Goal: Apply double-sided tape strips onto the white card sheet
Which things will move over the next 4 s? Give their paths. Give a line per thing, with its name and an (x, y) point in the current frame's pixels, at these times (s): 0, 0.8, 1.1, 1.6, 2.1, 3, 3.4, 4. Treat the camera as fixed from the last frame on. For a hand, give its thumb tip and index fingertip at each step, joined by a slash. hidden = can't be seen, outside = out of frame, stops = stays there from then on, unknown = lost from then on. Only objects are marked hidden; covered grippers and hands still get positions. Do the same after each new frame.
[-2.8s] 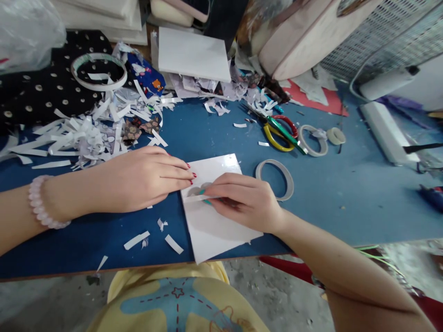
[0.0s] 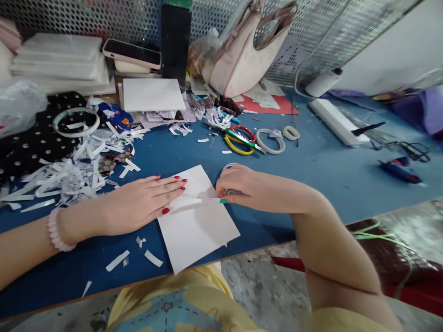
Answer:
double-sided tape roll: (235, 176) (260, 194) (254, 193) (253, 192) (253, 192) (253, 192) (252, 191) (263, 193)
left hand: (168, 208)/(185, 193) (166, 210)/(186, 193) (164, 212)/(189, 207) (163, 212)/(189, 207) (164, 213)/(189, 208) (150, 230)/(175, 214) (155, 224)/(178, 215) (155, 210)/(179, 199)
right hand: (217, 196)/(223, 203) (213, 189)/(226, 191) (211, 187)/(221, 190) (210, 186)/(220, 188) (209, 186)/(220, 188) (209, 186)/(220, 188) (208, 187)/(219, 188) (208, 184)/(230, 178)

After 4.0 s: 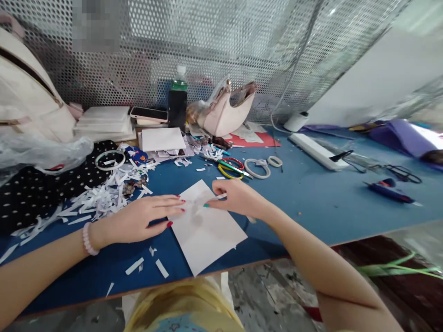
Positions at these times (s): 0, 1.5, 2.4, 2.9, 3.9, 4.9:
white card sheet: (204, 225) (183, 194) (182, 190) stops
double-sided tape roll: (248, 207) (226, 217) stops
green-handled cutter: (232, 167) (222, 164) (211, 179) (206, 201) (207, 200) (217, 173)
left hand: (167, 221)/(185, 213) (175, 221)/(184, 214) (172, 217)/(182, 206) (173, 217)/(184, 209) (172, 218)/(184, 211) (168, 214)/(173, 181)
right hand: (207, 203)/(223, 197) (222, 177)/(216, 176) (215, 178)/(212, 178) (206, 202)/(211, 201) (208, 199)/(211, 200) (217, 178)/(214, 177)

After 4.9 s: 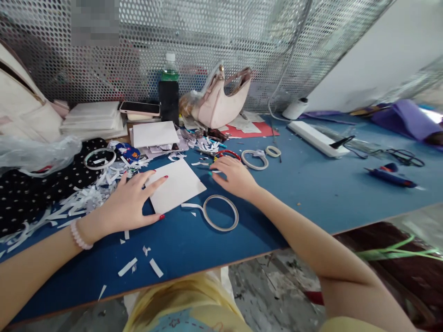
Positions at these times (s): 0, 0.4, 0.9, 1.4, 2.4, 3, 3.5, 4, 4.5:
white card sheet: (174, 185) (169, 184) (175, 174) (181, 169) (187, 207) stops
double-sided tape roll: (220, 213) (222, 215) (222, 194) (227, 193) (228, 222) (228, 222) (230, 199) (239, 196) (239, 196)
left hand: (161, 212)/(166, 178) (157, 206)/(160, 165) (148, 181)/(152, 159) (154, 191)/(144, 151) (171, 214)/(177, 208) (170, 217)/(170, 222) (166, 215)/(165, 220) (165, 223)/(163, 227) (167, 217)/(174, 221)
right hand: (212, 173)/(209, 172) (195, 205)/(197, 210) (213, 183)/(218, 181) (220, 171)/(231, 172) (198, 218)/(191, 221) (196, 218)/(187, 220) (211, 183)/(205, 182) (228, 169)/(227, 170) (184, 212)/(181, 211)

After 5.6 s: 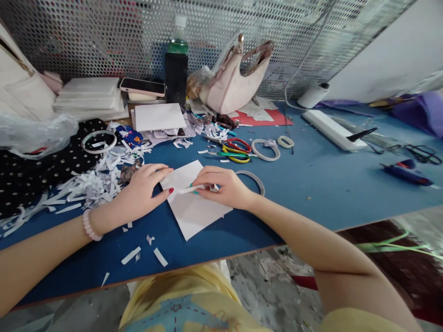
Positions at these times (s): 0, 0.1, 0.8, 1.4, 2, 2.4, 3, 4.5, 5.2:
white card sheet: (194, 198) (194, 199) (196, 216) (195, 217) (195, 216) (195, 217) (196, 216) (201, 218) (203, 217)
left hand: (170, 188)/(173, 172) (170, 191)/(174, 173) (176, 208)/(179, 194) (176, 209)/(180, 195) (177, 208)/(181, 194) (175, 209)/(180, 195) (177, 215)/(181, 198) (171, 210)/(179, 206) (166, 256)/(194, 228)
right hand: (195, 189)/(192, 190) (192, 194)/(189, 196) (187, 214)/(183, 216) (187, 213)/(183, 216) (187, 212)/(182, 216) (187, 212)/(182, 216) (187, 212)/(182, 215) (209, 198)/(212, 200) (208, 200)/(217, 200)

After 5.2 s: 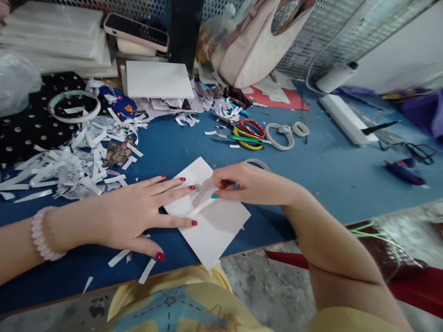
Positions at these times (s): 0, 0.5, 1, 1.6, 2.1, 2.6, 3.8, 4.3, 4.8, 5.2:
left hand: (162, 255)/(197, 225) (163, 255)/(196, 225) (163, 255)/(196, 225) (164, 254)/(196, 226) (175, 239)/(195, 213) stops
right hand: (215, 192)/(225, 193) (208, 190)/(221, 190) (208, 189)/(217, 192) (208, 189)/(216, 192) (194, 200)/(214, 189) (224, 165)/(225, 166) (220, 181)/(233, 180) (220, 180)/(232, 180) (218, 181)/(230, 181) (217, 181)/(228, 180)

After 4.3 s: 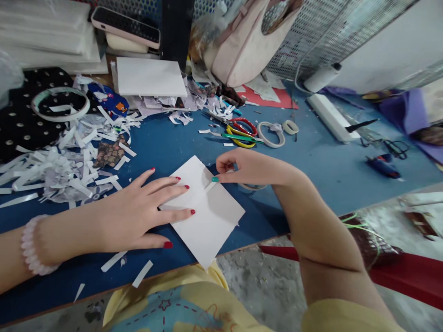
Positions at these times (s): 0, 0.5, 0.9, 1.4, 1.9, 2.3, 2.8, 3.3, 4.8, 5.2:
white card sheet: (201, 211) (201, 211) (202, 211) (201, 212) (206, 210) (225, 210) (182, 179) (172, 165) (167, 163) (166, 164)
double-sided tape roll: (253, 175) (248, 177) (247, 177) (258, 178) (272, 179) (276, 197) (282, 224) (264, 212) stops
green-handled cutter: (239, 137) (239, 137) (239, 137) (239, 137) (239, 137) (239, 137) (239, 137) (239, 137) (222, 155) (217, 165)
left hand: (170, 239)/(192, 214) (169, 240)/(192, 214) (170, 240)/(191, 215) (169, 235)/(190, 215) (165, 210)/(177, 188) (166, 194)/(173, 184) (131, 184)/(151, 188) (130, 180)/(144, 186) (167, 222)/(183, 207) (167, 223)/(189, 202)
right hand: (214, 179)/(226, 179) (212, 180)/(224, 180) (211, 179)/(223, 178) (197, 188)/(218, 177) (216, 178)/(236, 170) (263, 181)/(293, 180) (235, 199)/(217, 197) (237, 170)/(221, 170) (211, 167)/(208, 164) (214, 173)/(205, 166)

